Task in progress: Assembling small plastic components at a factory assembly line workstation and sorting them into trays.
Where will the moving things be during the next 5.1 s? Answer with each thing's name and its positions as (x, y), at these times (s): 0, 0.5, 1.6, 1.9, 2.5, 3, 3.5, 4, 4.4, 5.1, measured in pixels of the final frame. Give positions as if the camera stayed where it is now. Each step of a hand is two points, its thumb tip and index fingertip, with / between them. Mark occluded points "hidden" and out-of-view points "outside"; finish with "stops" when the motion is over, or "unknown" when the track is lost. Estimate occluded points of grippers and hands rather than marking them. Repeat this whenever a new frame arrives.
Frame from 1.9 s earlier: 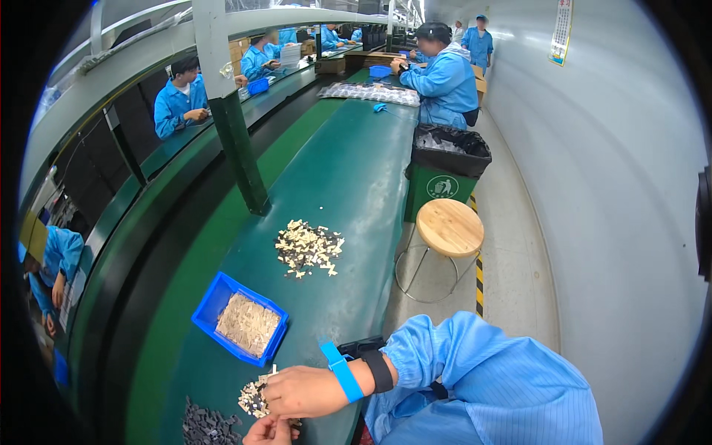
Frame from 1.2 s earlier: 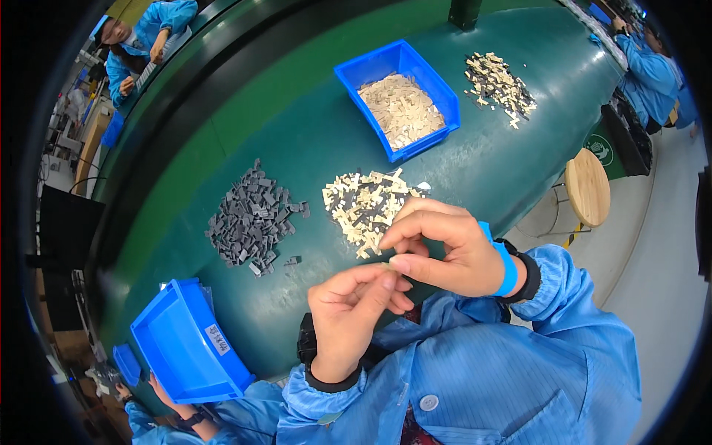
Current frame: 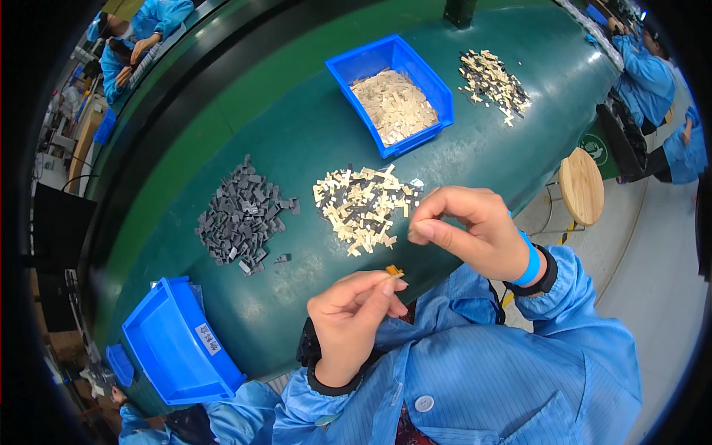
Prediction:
small black adhesive strip: (394, 271) (386, 268) (379, 264) (376, 258) (311, 274) (335, 288) (356, 310) (359, 237) (357, 288) (355, 294)
small dark gray plastic part: (283, 258) (283, 258) (283, 258) (283, 258) (283, 258) (283, 258) (283, 258) (299, 281) (320, 310) (349, 316)
left hand: (387, 283)/(394, 274) (383, 279)/(388, 268) (375, 276)/(375, 259) (377, 270)/(375, 253) (309, 287)/(304, 275) (334, 311)/(344, 305) (348, 323)/(359, 321) (295, 265)/(283, 251) (313, 307)/(320, 286) (343, 327)/(347, 297)
right hand: (418, 243)/(415, 240) (400, 269)/(394, 261) (393, 268)/(379, 259) (390, 263)/(378, 256) (411, 69)/(417, 70) (354, 243)/(350, 234) (359, 309)/(362, 298) (365, 240)/(368, 236) (367, 287)/(366, 277) (364, 319)/(357, 295)

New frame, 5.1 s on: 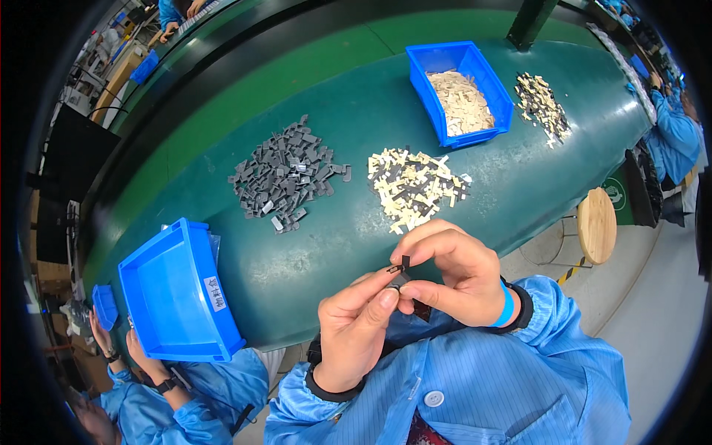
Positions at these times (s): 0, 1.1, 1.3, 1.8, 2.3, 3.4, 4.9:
small black adhesive strip: (405, 263) (398, 271) (398, 271) (395, 275) (397, 281) (372, 265) hidden
small dark gray plastic part: (397, 283) (394, 282) (394, 282) (388, 280) (391, 283) (375, 260) (221, 308)
left hand: (385, 295)/(395, 265) (394, 295)/(389, 265) (392, 295)/(389, 266) (389, 292)/(388, 271) (395, 294)/(387, 261) (352, 276)/(369, 247) (143, 311)/(106, 288)
right hand: (406, 291)/(409, 262) (406, 281)/(410, 274) (405, 281)/(409, 273) (404, 284)/(413, 271) (412, 289)/(410, 279) (379, 271)/(387, 267) (382, 237)/(377, 238)

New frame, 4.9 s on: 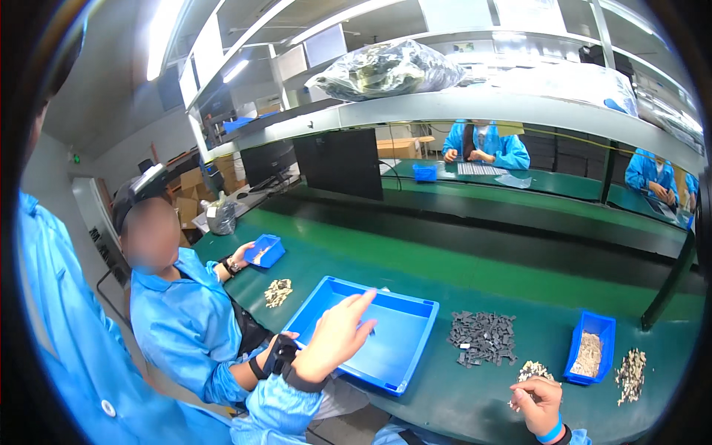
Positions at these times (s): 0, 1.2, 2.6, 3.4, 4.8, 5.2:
left hand: (369, 316)/(368, 283) (468, 390)/(470, 381) (469, 396)/(471, 387) outside (469, 396)/(479, 369) (499, 396)/(504, 394)
right hand: (517, 391)/(512, 392) (529, 428)/(523, 430) (533, 429)/(525, 431) (553, 401)/(555, 397) (530, 375)/(532, 371) (510, 405)/(515, 392)

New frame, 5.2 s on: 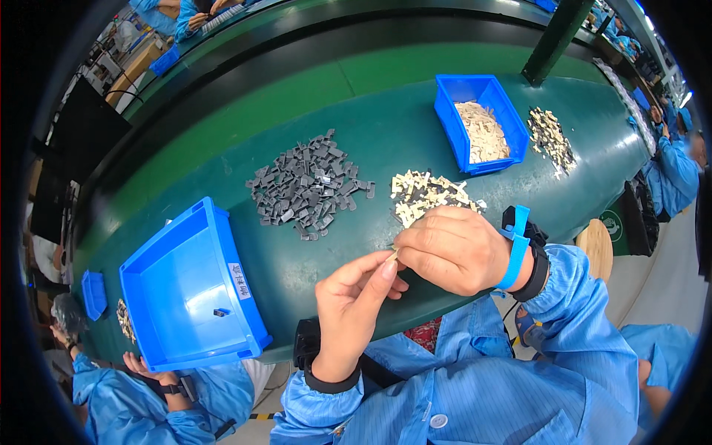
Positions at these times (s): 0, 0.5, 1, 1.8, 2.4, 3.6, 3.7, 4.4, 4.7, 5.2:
small black adhesive strip: (395, 253) (400, 245) (405, 238) (403, 267) (387, 258) (384, 265) (384, 266) (341, 249) (359, 249) (421, 280)
left hand: (391, 265)/(396, 251) (393, 236)/(401, 238) (402, 248)/(405, 242) (397, 274)/(400, 263) (386, 272)/(388, 257) (386, 276)/(380, 260) (385, 276)/(381, 261) (344, 260)/(349, 250) (356, 260)/(356, 252) (406, 289)/(425, 288)
right hand: (417, 267)/(411, 250) (436, 227)/(425, 213) (415, 239)/(410, 226) (412, 257)/(407, 253) (405, 262)/(396, 257) (400, 269)/(389, 273) (399, 270)/(388, 274) (460, 180)/(451, 181) (498, 107)/(498, 108) (448, 259)/(441, 253)

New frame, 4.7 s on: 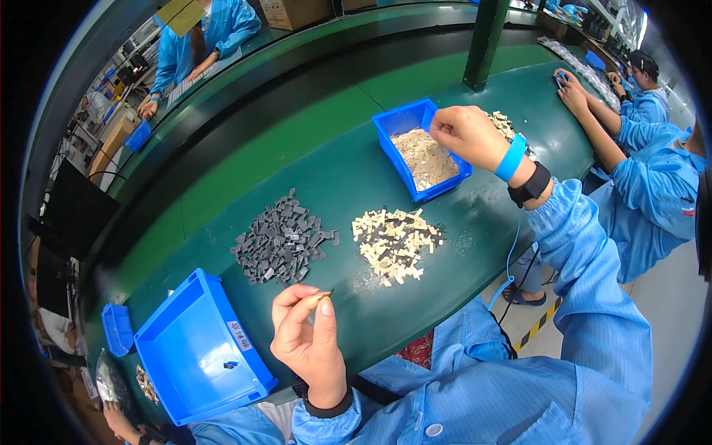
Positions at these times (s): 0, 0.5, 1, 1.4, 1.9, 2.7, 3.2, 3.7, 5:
small black adhesive strip: (326, 294) (384, 309) (400, 314) (384, 237) (417, 231) (397, 315) (403, 316) (387, 323) (392, 324)
left hand: (325, 303)/(324, 296) (375, 319)/(386, 316) (386, 329)/(399, 320) (338, 261)/(323, 238) (323, 235)/(322, 223) (398, 343)/(383, 326) (381, 345)/(383, 321) (385, 344)/(376, 324) (389, 346)/(381, 326)
right hand: (436, 129)/(438, 129) (400, 288)/(397, 283) (403, 309)/(402, 305) (397, 240)/(399, 236) (429, 238)/(427, 231) (405, 343)/(397, 313) (402, 337)/(403, 315) (399, 330)/(398, 326) (399, 333)/(397, 320)

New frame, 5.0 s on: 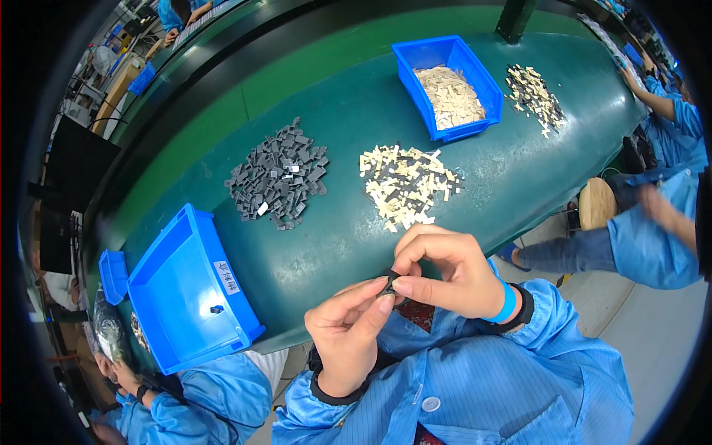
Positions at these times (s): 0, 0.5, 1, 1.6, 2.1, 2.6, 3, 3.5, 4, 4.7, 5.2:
small black adhesive strip: (393, 278) (397, 290) (396, 281) (396, 271) (189, 314) hidden hidden hidden hidden hidden hidden
small dark gray plastic part: (390, 287) (397, 292) (400, 287) (396, 273) (189, 314) (180, 272) stops
black adhesive strip with cream backing: hidden hidden hidden hidden hidden hidden (386, 248) (384, 267) (388, 273) (379, 268) (376, 272)
left hand: (386, 304)/(379, 279) (398, 302)/(394, 267) (398, 301)/(393, 269) (381, 290)/(392, 271) (196, 324)/(184, 314) (314, 301)/(299, 273) (389, 274)/(398, 250) (385, 282)/(392, 265) (387, 281)/(391, 271) (379, 281)/(381, 265) (368, 275)/(366, 261)
right hand: (399, 290)/(398, 275) (407, 285)/(412, 284) (402, 277)/(411, 282) (400, 282)/(411, 274) (446, 197)/(447, 194) (408, 198)/(403, 190) (415, 259)/(403, 244) (405, 274)/(392, 263) (399, 272)/(395, 262) (393, 272)/(388, 267) (391, 271)/(381, 269)

